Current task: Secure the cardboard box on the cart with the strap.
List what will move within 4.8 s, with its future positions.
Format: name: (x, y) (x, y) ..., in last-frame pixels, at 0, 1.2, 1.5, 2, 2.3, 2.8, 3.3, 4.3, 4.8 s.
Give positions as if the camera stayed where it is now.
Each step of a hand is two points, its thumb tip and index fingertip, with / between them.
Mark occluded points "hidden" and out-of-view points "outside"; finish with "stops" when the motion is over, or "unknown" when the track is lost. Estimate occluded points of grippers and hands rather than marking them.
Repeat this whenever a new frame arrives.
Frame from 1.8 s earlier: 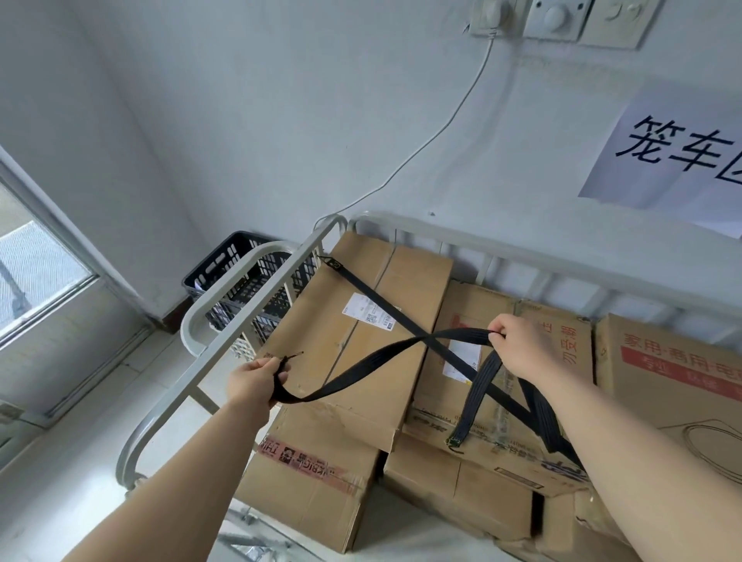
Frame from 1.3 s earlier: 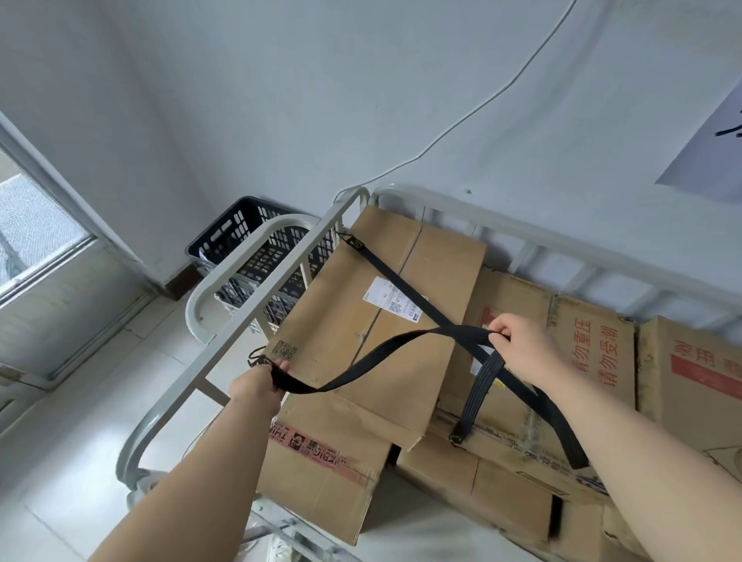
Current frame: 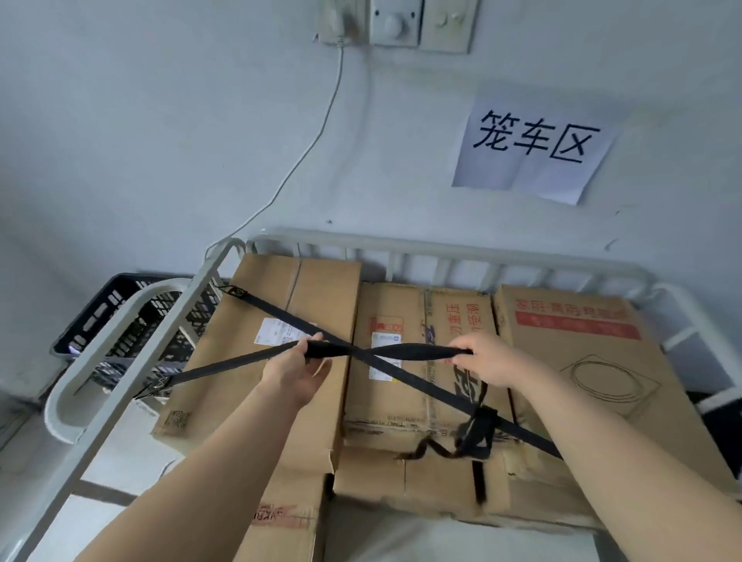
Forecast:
black elastic strap with hooks: (406, 351) (605, 354) (678, 336) (739, 320) (730, 313) (702, 310) outside outside outside
left hand: (310, 340)/(319, 337) (544, 334)/(557, 339) (609, 335)/(614, 356) (726, 329)/(723, 336) (724, 312)/(722, 320) (689, 303)/(685, 315) outside outside outside
right hand: (451, 357)/(438, 361) (718, 373)/(709, 374) outside outside outside/(735, 319) (707, 368)/(700, 373) outside/(738, 463) outside outside

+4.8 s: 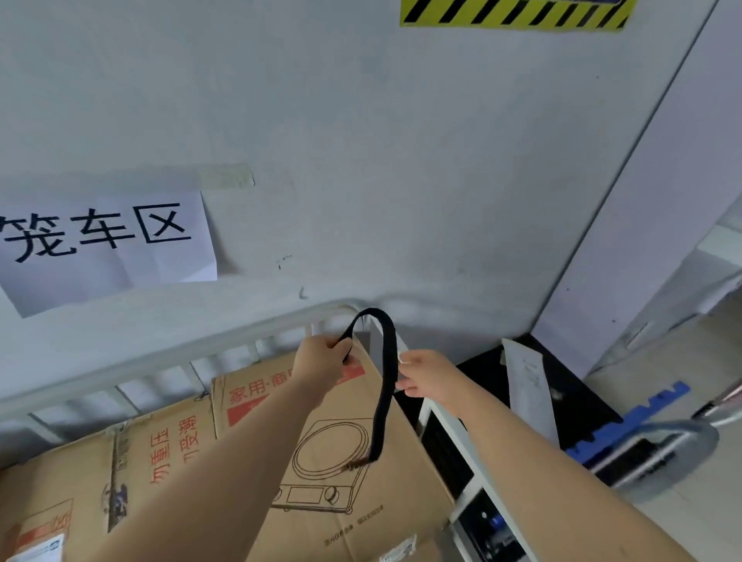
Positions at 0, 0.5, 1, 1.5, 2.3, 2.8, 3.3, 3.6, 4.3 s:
black elastic strap with hooks: (377, 315) (383, 340) (387, 366) (376, 337) (363, 360) (365, 363) (369, 359) (353, 374) (335, 401)
left hand: (346, 341)/(354, 355) (360, 338)/(362, 349) (384, 342)/(385, 351) (370, 339)/(373, 346) (361, 368)/(361, 368) (362, 372)/(359, 360) (359, 370)/(355, 354) (405, 401)/(407, 377) (311, 421)/(306, 444)
right hand: (407, 373)/(403, 374) (420, 346)/(420, 357) (416, 330)/(396, 346) (411, 319)/(389, 332) (443, 366)/(445, 377) (439, 363)/(432, 366) (440, 384)/(441, 391) (443, 383)/(441, 380) (428, 380)/(429, 378)

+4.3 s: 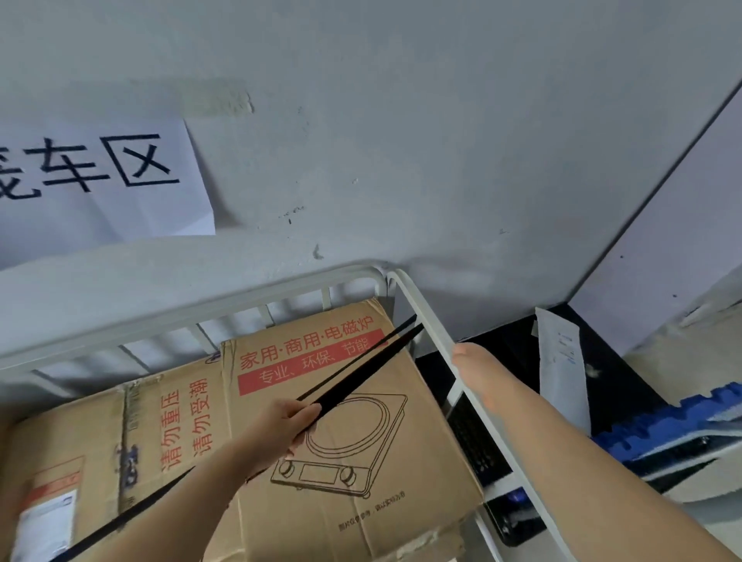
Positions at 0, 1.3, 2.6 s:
black elastic strap with hooks: (348, 385) (154, 452) (122, 400)
left hand: (320, 407)/(313, 435) outside outside
right hand: (460, 365)/(463, 363) (7, 512)/(10, 529) outside

